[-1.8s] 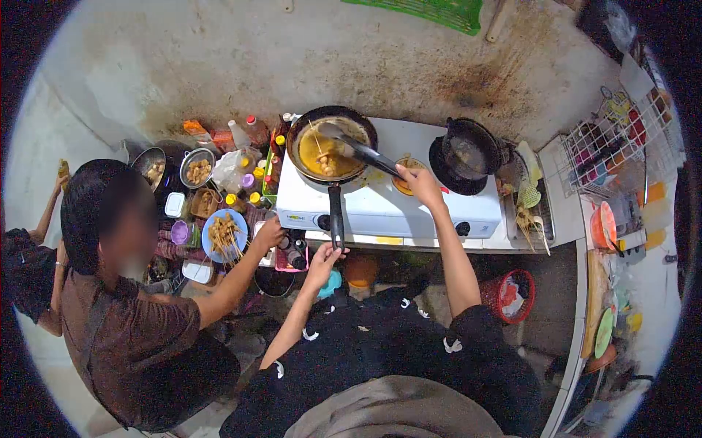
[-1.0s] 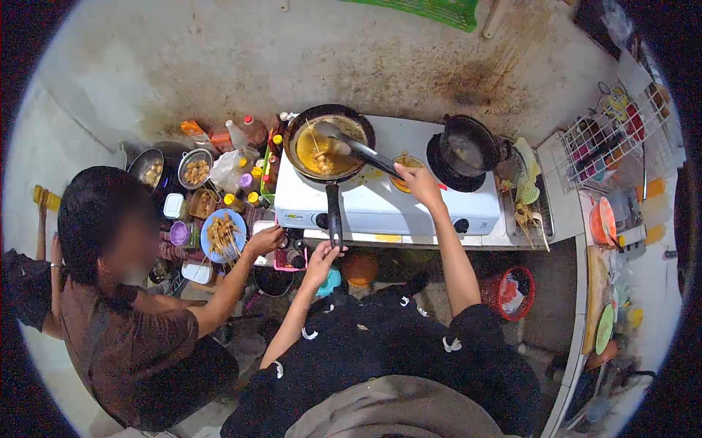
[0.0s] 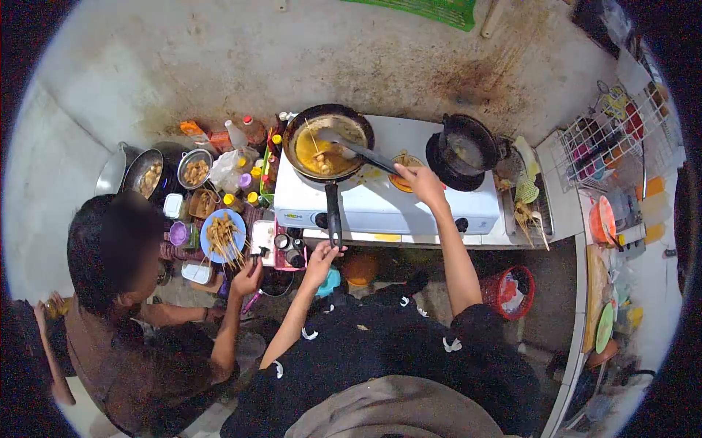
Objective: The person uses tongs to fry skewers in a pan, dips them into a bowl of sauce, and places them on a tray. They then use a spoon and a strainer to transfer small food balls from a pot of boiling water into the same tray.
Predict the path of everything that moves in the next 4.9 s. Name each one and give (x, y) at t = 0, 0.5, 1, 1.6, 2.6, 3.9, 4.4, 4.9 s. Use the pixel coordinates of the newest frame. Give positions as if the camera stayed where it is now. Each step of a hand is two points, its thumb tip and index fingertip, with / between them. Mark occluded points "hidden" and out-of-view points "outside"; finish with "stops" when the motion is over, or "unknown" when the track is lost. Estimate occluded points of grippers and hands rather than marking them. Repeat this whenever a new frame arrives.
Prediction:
black and steel tongs: (364, 154) (361, 152) (360, 152) (339, 134) (417, 144) (387, 143) (402, 151) (502, 170)
egg-coated meatball skewer: (318, 155) (318, 155) (318, 155) (319, 154) (349, 153) (345, 153) (361, 136) (450, 134)
left hand: (337, 248)/(338, 243) (337, 248)/(339, 243) (337, 248)/(337, 243) (337, 249)/(338, 244) (337, 249)/(339, 244) (338, 254)/(341, 251) (359, 265)/(361, 262) (416, 276)/(417, 271)
right hand: (398, 166)/(405, 177) (395, 167)/(401, 175) (393, 167)/(399, 173) (351, 144)/(371, 141) (435, 162)/(445, 160) (411, 151)/(419, 135) (423, 168)/(434, 162) (530, 208)/(526, 207)

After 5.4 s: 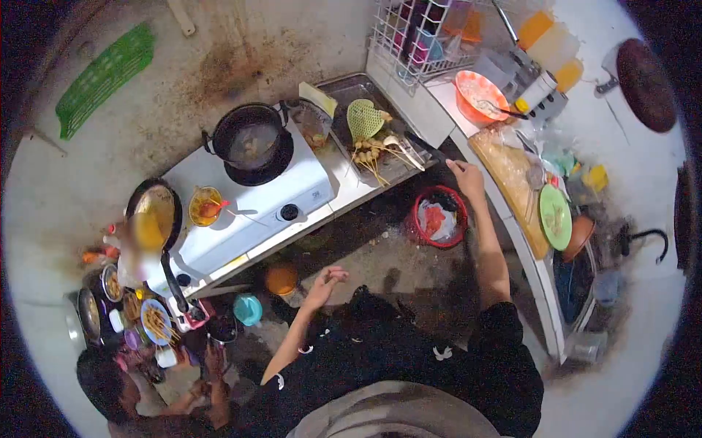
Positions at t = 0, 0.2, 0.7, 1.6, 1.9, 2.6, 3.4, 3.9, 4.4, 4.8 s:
black and steel tongs: (426, 149) (419, 144) (429, 141) (425, 159) (410, 157) (404, 156) (393, 146) (387, 151) stops
left hand: (340, 276)/(339, 268) (309, 233)/(294, 232) (296, 212)/(294, 225) (368, 235)/(369, 236) (387, 230)/(388, 229) (365, 244)/(365, 242) (315, 278)/(317, 276) (233, 223)/(238, 218) (233, 219)/(238, 214) (230, 214)/(235, 208)
right hand: (448, 162)/(455, 164) (441, 155)/(450, 156) (450, 168)/(452, 172) (443, 185)/(432, 190) (431, 180)/(435, 180) (408, 171)/(421, 160) (402, 163)/(410, 151) (211, 205)/(222, 192) (224, 197)/(231, 192) (257, 208)/(260, 205)

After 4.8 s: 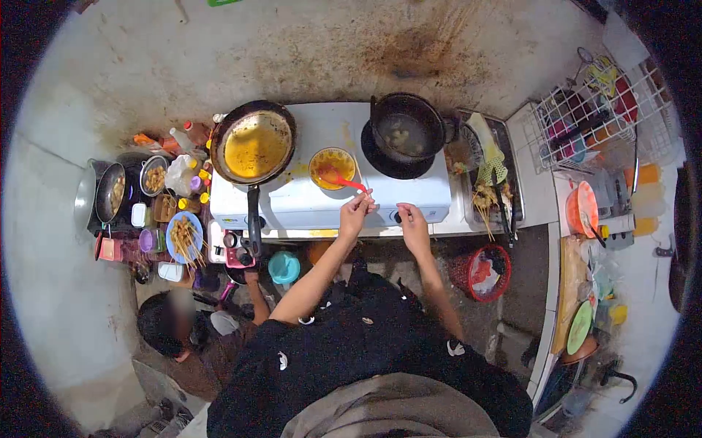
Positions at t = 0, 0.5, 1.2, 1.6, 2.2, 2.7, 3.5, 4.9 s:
black and steel tongs: (507, 212) (507, 212) (507, 212) (507, 212) (508, 206) (528, 193) (300, 136) (277, 135)
skewer of pale meatballs: hidden (379, 162) (261, 175) (259, 174) (259, 174) (259, 174) (259, 174) (253, 173)
left hand: (368, 197)/(371, 192) (377, 234)/(386, 234) (281, 200)/(283, 194) (337, 256)/(345, 252) (403, 263)/(404, 257) (348, 267)/(349, 258) (281, 198)/(291, 196) (273, 205)/(277, 200)
right hand: (402, 209)/(401, 206) (427, 214)/(426, 207) (409, 237)/(406, 230) (451, 256)/(450, 251) (505, 231)/(518, 224) (518, 224)/(532, 224) (326, 161)/(344, 150) (304, 140)/(322, 148)

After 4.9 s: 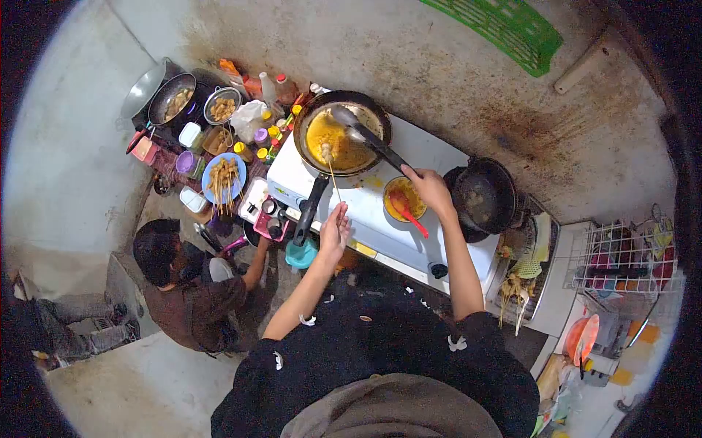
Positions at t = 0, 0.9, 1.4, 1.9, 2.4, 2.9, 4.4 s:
black and steel tongs: (375, 143) (367, 151) (368, 152) (367, 154) (367, 156) (369, 156) (378, 151)

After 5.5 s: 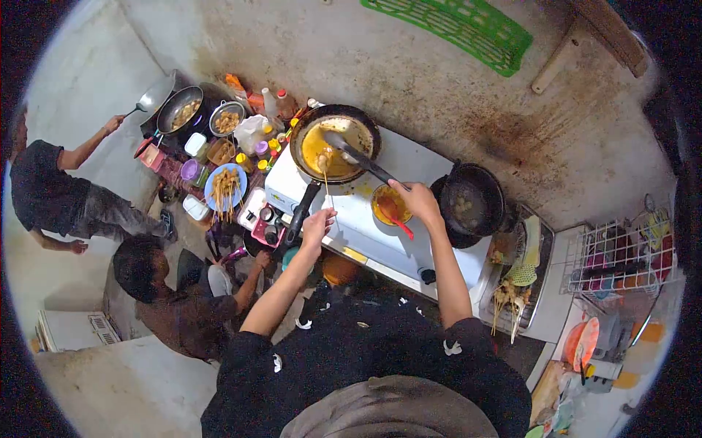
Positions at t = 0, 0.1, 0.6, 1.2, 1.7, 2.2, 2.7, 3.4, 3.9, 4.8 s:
black and steel tongs: (362, 159) (366, 158) (363, 157) (357, 151) (352, 154) (351, 157) (350, 158) (347, 161) (347, 163) (355, 152)
left hand: (327, 209)/(332, 209) (329, 211)/(334, 213) (309, 200)/(309, 205) (300, 200)/(300, 202) stops
right hand: (393, 182)/(402, 193) (395, 180)/(404, 190) (391, 180)/(402, 195) (377, 176)/(387, 197) (375, 181)/(382, 202) (372, 185)/(379, 203) (373, 186)/(379, 205) (371, 188)/(379, 204) (372, 189)/(380, 207) (375, 179)/(381, 196)

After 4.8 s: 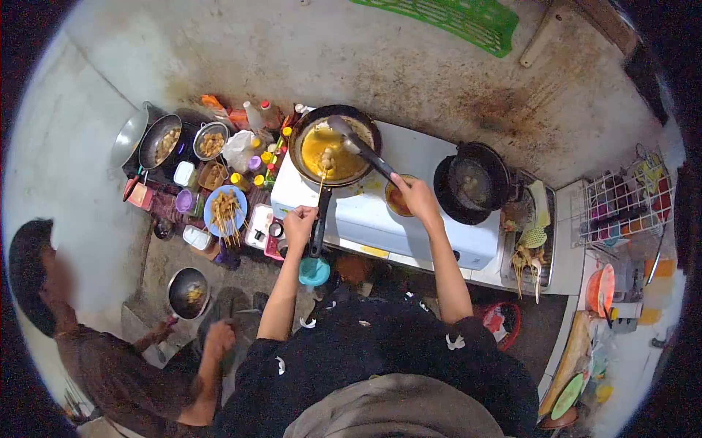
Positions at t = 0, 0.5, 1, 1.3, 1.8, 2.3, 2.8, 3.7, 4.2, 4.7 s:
black and steel tongs: (366, 152) (362, 151) (361, 150) (363, 156) (364, 155) (363, 153) (364, 155) (359, 166) stops
left hand: (315, 209)/(312, 212) (315, 210)/(311, 213) (313, 211)/(310, 213) (302, 209)/(299, 210) (301, 203)/(299, 204) (304, 205)/(303, 204) (308, 207)/(305, 204) stops
right hand: (394, 176)/(399, 191) (388, 176)/(394, 191) (387, 176)/(396, 192) (391, 178)/(402, 195) (393, 181)/(398, 191) (389, 180)/(396, 196) (391, 182)/(396, 198) (390, 188)/(397, 204) stops

